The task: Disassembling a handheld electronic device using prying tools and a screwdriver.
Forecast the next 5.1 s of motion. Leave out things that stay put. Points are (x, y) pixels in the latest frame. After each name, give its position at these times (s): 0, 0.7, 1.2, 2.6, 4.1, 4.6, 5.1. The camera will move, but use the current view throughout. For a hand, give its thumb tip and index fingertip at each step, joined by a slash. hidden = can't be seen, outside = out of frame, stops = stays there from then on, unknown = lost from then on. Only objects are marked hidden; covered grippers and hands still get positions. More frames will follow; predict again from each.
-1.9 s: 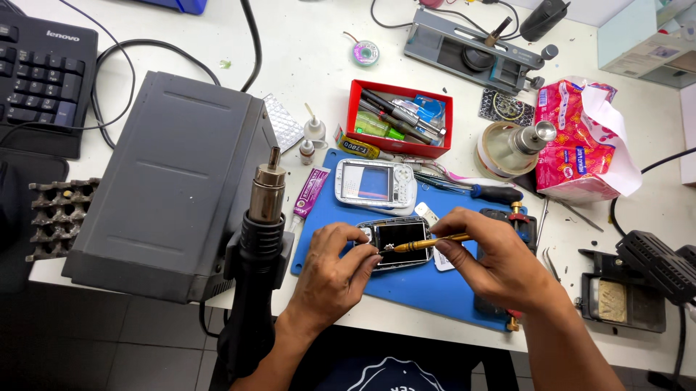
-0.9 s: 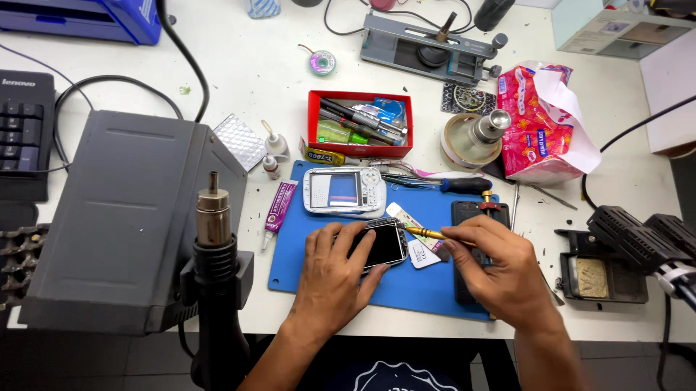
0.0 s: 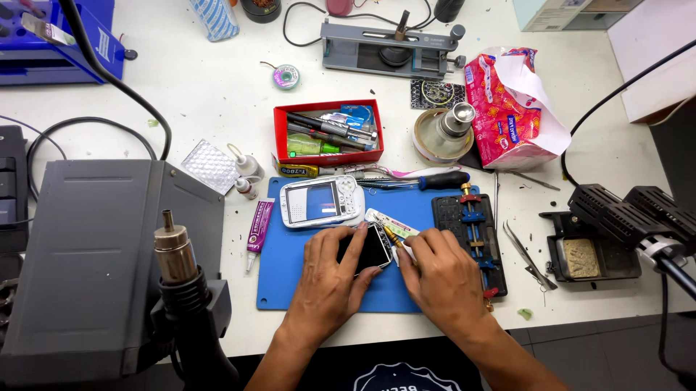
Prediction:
black circuit board with screen: (362, 249) (354, 255) (353, 258) (354, 255) (346, 261) stops
grey plastic rear housing: (360, 251) (353, 257) (352, 260) (351, 257) (347, 263) stops
left hand: (376, 266)/(364, 224) (373, 271)/(359, 222) (368, 274)/(347, 223) (366, 274)/(346, 230) (348, 289)/(289, 238) (348, 290)/(291, 231) (348, 296)/(291, 224)
right hand: (401, 250)/(410, 249) (393, 261)/(381, 245) (384, 272)/(379, 248) (386, 258)/(380, 234) (359, 270)/(370, 239) (364, 279)/(363, 233) (364, 291)/(359, 235)

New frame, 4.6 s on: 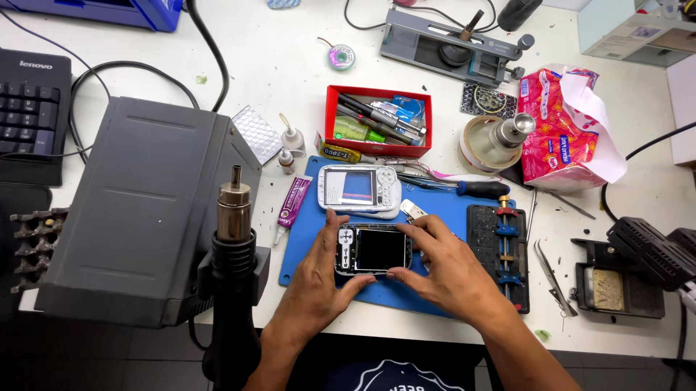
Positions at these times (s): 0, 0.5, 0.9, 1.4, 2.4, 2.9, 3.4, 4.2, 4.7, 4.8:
flat metal pry tool with white label: (414, 212) (414, 212) (414, 212) (414, 212) (414, 212) (414, 212) (426, 223) (462, 224) (433, 257) (431, 259)
black circuit board with screen: (373, 249) (375, 254) (366, 257) (366, 251) (378, 238) (367, 240) (367, 251) (380, 262) stops
grey plastic rear housing: (373, 251) (375, 255) (366, 259) (365, 254) (377, 240) (365, 242) (366, 253) (380, 264) stops
left hand: (374, 280)/(332, 211) (377, 286)/(333, 205) (369, 263)/(349, 207) (338, 227)/(354, 204) (342, 225)/(371, 214) (331, 227)/(373, 210) (332, 223)/(380, 218) (351, 226)/(392, 222) (358, 228)/(388, 213) (358, 227)/(388, 213)
right hand: (391, 273)/(396, 226) (390, 284)/(393, 228) (376, 282)/(383, 239) (364, 288)/(386, 227) (379, 282)/(391, 214) (365, 284)/(387, 216) (442, 235)/(443, 218) (425, 232)/(431, 220) (406, 239)/(398, 232) (407, 242)/(394, 232)

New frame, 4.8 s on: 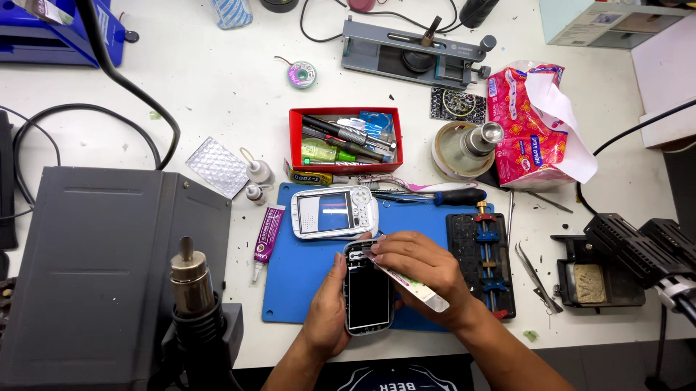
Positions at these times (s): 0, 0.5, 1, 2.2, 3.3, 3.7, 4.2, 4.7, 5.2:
flat metal pry tool with white label: (414, 287) (410, 300) (424, 243) (397, 221) stops
black circuit board with screen: (368, 287) (370, 291) (378, 293) (352, 275) (369, 274) (368, 274) (380, 270) (390, 275) (393, 273)
grey plastic rear housing: (368, 289) (370, 293) (377, 295) (348, 278) (354, 279) (356, 282) (362, 285) stops
left hand: (340, 254)/(370, 233) (342, 262)/(370, 255) (352, 258)/(386, 242) (306, 270)/(350, 239) (325, 282)/(324, 238) (335, 285)/(328, 239) (342, 282)/(333, 236) (334, 280)/(330, 236) (342, 278)/(320, 240)
right hand: (387, 273)/(374, 262) (378, 276)/(372, 264) (388, 253)/(384, 253) (375, 288)/(391, 231) (359, 297)/(365, 248) (367, 289)/(364, 241) (376, 275)/(369, 241) (384, 267)/(373, 241) (387, 261)/(375, 245)

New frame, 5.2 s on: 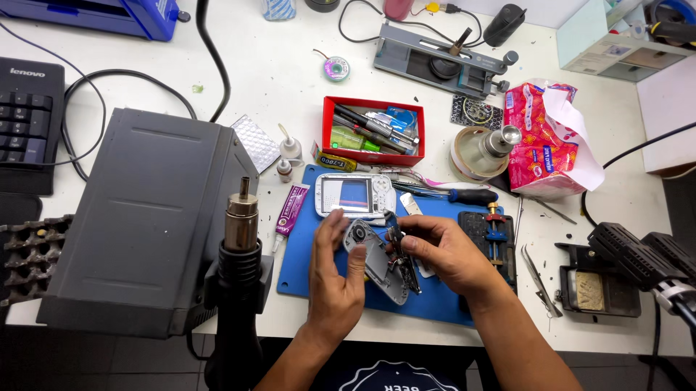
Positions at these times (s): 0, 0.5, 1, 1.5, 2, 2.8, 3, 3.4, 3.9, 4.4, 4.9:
left hand: (359, 249)/(341, 213) (388, 264)/(394, 245) (388, 271)/(391, 266) (386, 274)/(396, 256) (385, 274)/(392, 264) (386, 270)/(381, 264) (379, 249)/(378, 233) (386, 242)/(386, 238) (388, 241)/(390, 238) (385, 243)/(386, 238) (382, 245)/(385, 242)
right hand: (400, 241)/(388, 228) (407, 237)/(390, 225) (403, 247)/(386, 233) (403, 247)/(391, 229) (399, 251)/(387, 235) (406, 239)/(388, 240) (413, 232)/(390, 243) (410, 236)/(384, 236) (411, 238)/(389, 231) (402, 244)/(384, 226) (398, 247)/(386, 217)

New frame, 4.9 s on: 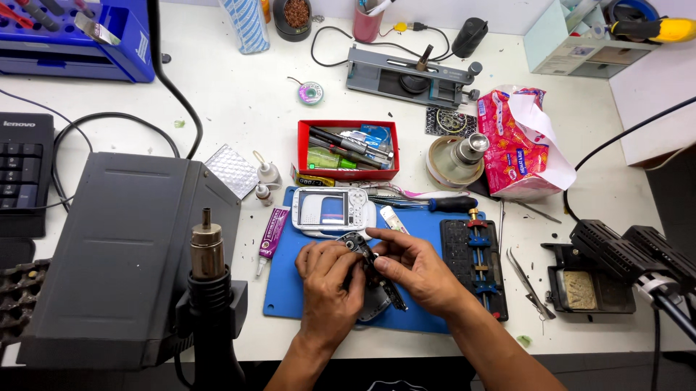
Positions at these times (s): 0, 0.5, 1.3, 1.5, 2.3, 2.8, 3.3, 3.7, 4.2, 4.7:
black circuit board with screen: (380, 273) (381, 272) (384, 271) (382, 271) (383, 268) (393, 263) (411, 257) (417, 256) (399, 263) (398, 268)
grey plastic rear housing: (368, 282) (366, 283) (365, 284) (364, 284) (364, 285) (354, 274) (356, 276) (357, 277) (358, 277) (349, 278)
left hand: (360, 262)/(363, 259) (360, 264)/(363, 263) (363, 263)/(367, 262) (360, 263)/(365, 261) (361, 265)/(366, 263) (333, 272)/(330, 258) (325, 263)/(321, 246) (328, 257)/(326, 241) (333, 259)/(326, 239) (317, 257)/(316, 238)
right hand: (377, 263)/(365, 233) (378, 263)/(367, 227) (381, 258)/(373, 220) (381, 259)/(373, 219) (382, 250)/(377, 215) (399, 248)/(389, 214) (418, 246)/(413, 204) (424, 245)/(421, 202) (385, 281)/(399, 220) (383, 287)/(395, 228)

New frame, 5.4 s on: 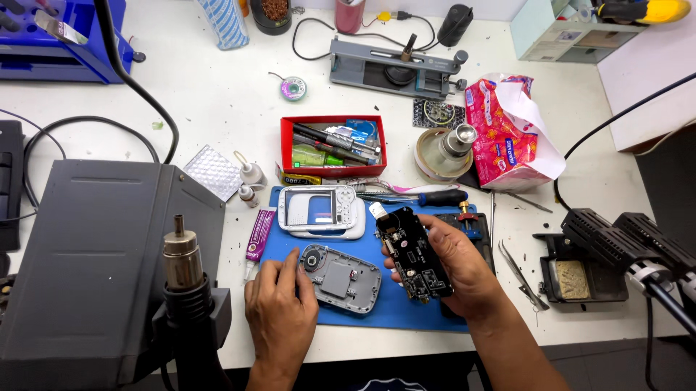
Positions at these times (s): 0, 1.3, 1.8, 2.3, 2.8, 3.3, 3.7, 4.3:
black circuit board with screen: (414, 255) (413, 257) (395, 264) (380, 271) (384, 268) (387, 268) (392, 263) (402, 252)
left hand: (299, 273)/(296, 251) (367, 261)/(377, 262) (368, 261)/(375, 251) (365, 254)/(367, 251) (362, 246)/(364, 256) (363, 247)/(365, 258) (368, 244)/(368, 256) (364, 247)/(376, 247)
right hand: (433, 236)/(395, 226) (438, 231)/(390, 236) (420, 255)/(390, 232) (397, 276)/(388, 224) (403, 267)/(389, 219) (407, 265)/(391, 219) (414, 256)/(393, 218) (430, 232)/(381, 233)

